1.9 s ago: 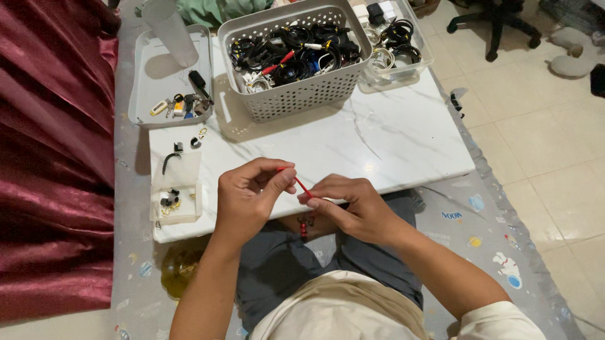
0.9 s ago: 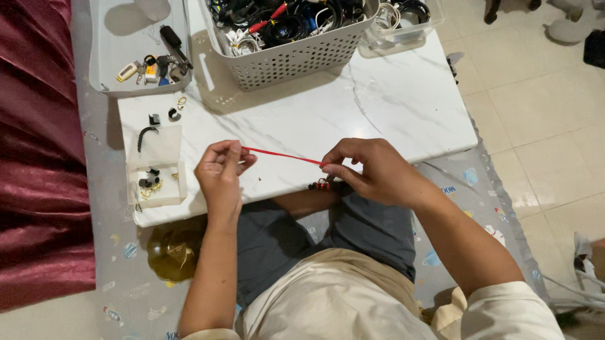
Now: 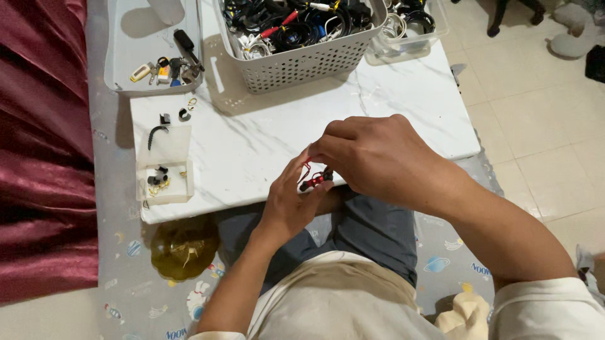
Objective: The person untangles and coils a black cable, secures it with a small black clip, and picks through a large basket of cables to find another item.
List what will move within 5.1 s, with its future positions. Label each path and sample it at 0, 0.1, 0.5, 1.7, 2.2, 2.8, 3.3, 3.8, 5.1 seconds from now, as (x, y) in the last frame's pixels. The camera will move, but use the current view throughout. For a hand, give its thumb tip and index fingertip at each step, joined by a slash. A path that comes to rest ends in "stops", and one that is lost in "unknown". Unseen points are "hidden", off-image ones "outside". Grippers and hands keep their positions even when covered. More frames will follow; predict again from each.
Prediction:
red and black earphone cable: (312, 176) (312, 169) (326, 163) (298, 160) (303, 162) (324, 150) (331, 157) (337, 158) (336, 164)
left hand: (329, 181)/(311, 146) (324, 180)/(319, 162) (306, 174)/(316, 180) (317, 168)/(301, 172) (296, 162)/(291, 169) (322, 161)/(296, 166) (340, 165)/(314, 165) (332, 170)/(324, 161) (326, 179)/(317, 146)
right hand: (326, 162)/(317, 154) (327, 162)/(320, 153) (361, 147)/(356, 137) (322, 154)/(322, 148) (329, 159)/(324, 150) (347, 160)/(340, 139) (347, 156)/(333, 140) (358, 146)/(348, 140) (372, 171)/(354, 150)

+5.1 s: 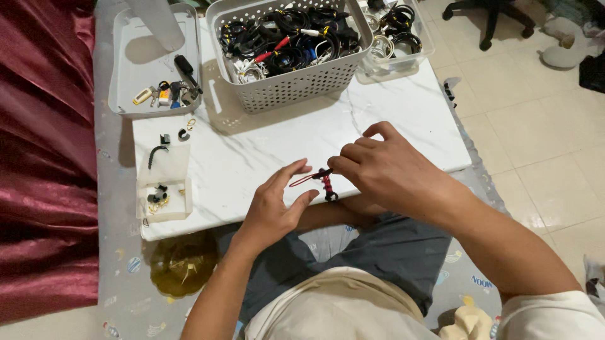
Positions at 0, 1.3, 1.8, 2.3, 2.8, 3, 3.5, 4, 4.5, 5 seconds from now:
red and black earphone cable: (321, 179) (302, 173) (295, 170) (285, 174) (293, 192) (291, 190) (289, 183) (281, 178) (272, 175) (258, 182)
left hand: (313, 194)/(304, 163) (300, 169)/(286, 155) (289, 167)/(280, 159) (277, 174)/(266, 167) (293, 197)/(292, 175) (288, 191)/(289, 176) (286, 180)/(287, 177) (273, 173)/(271, 167) (264, 181)/(262, 177) (249, 192)/(235, 172)
right hand: (355, 185)/(337, 166) (309, 174)/(304, 161) (295, 187)/(295, 172) (290, 182)/(287, 175) (297, 197)/(295, 190) (296, 195)/(294, 187) (290, 184)/(288, 177) (280, 170)/(275, 167) (271, 174)/(267, 174) (273, 180)/(266, 177)

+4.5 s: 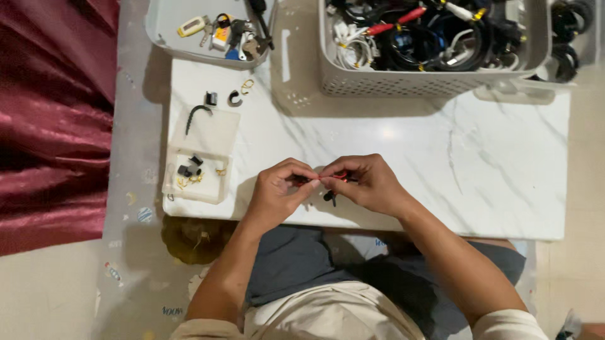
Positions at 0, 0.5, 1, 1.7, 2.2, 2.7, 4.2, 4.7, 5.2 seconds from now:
red and black earphone cable: (327, 180) (307, 182) (314, 170) (313, 159) (316, 142) (317, 141) (315, 146) (319, 148) (323, 151)
gold twist tie: hidden hidden hidden (182, 169) (307, 156) (313, 143) (310, 136) hidden hidden
left hand: (315, 184)/(315, 179) (295, 195)/(284, 165) (181, 184)/(180, 178) (178, 168)/(171, 163) (301, 161)/(292, 162) (314, 146)/(305, 156) (305, 159)/(306, 165) (308, 145)/(306, 130) (311, 148)/(317, 139)
right hand: (328, 181)/(322, 178) (323, 181)/(316, 175) (323, 171)/(316, 165) (321, 160)/(315, 154) (322, 145)/(319, 137) (323, 144)/(321, 135) (316, 146)/(314, 141) (321, 153)/(320, 146) (317, 152)/(317, 145)

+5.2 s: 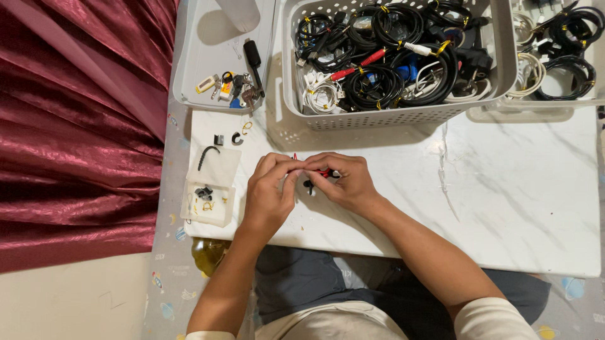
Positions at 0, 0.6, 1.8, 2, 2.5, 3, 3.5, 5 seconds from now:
red and black earphone cable: (312, 173) (314, 171) (317, 168) (316, 170) (315, 177) (322, 165) (342, 153) (344, 156)
left hand: (298, 172)/(303, 163) (296, 167)/(300, 160) (304, 164)/(308, 160) (309, 164)/(308, 152) (301, 177)/(304, 165) (315, 164)/(315, 160) (332, 150)/(334, 146) (337, 143)/(341, 140)
right hand: (309, 173)/(308, 167) (309, 167)/(306, 162) (310, 167)/(308, 160) (313, 166)/(310, 162) (312, 173)/(310, 171) (327, 164)/(324, 157) (349, 152)/(347, 145) (347, 156)/(345, 149)

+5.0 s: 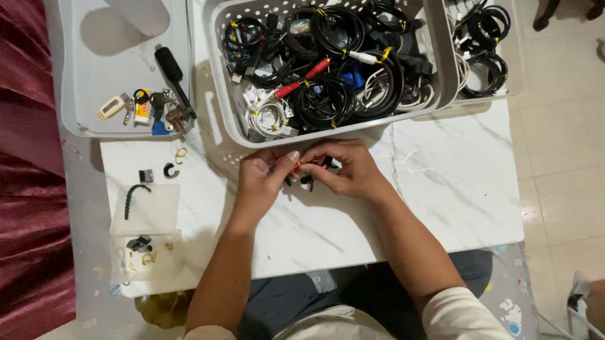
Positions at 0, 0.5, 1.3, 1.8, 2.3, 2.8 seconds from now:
left hand: (294, 157)/(298, 152) (293, 177)/(293, 165) (292, 168)/(286, 153) (287, 187)/(291, 158) (286, 178)/(294, 166) (290, 168)/(287, 160)

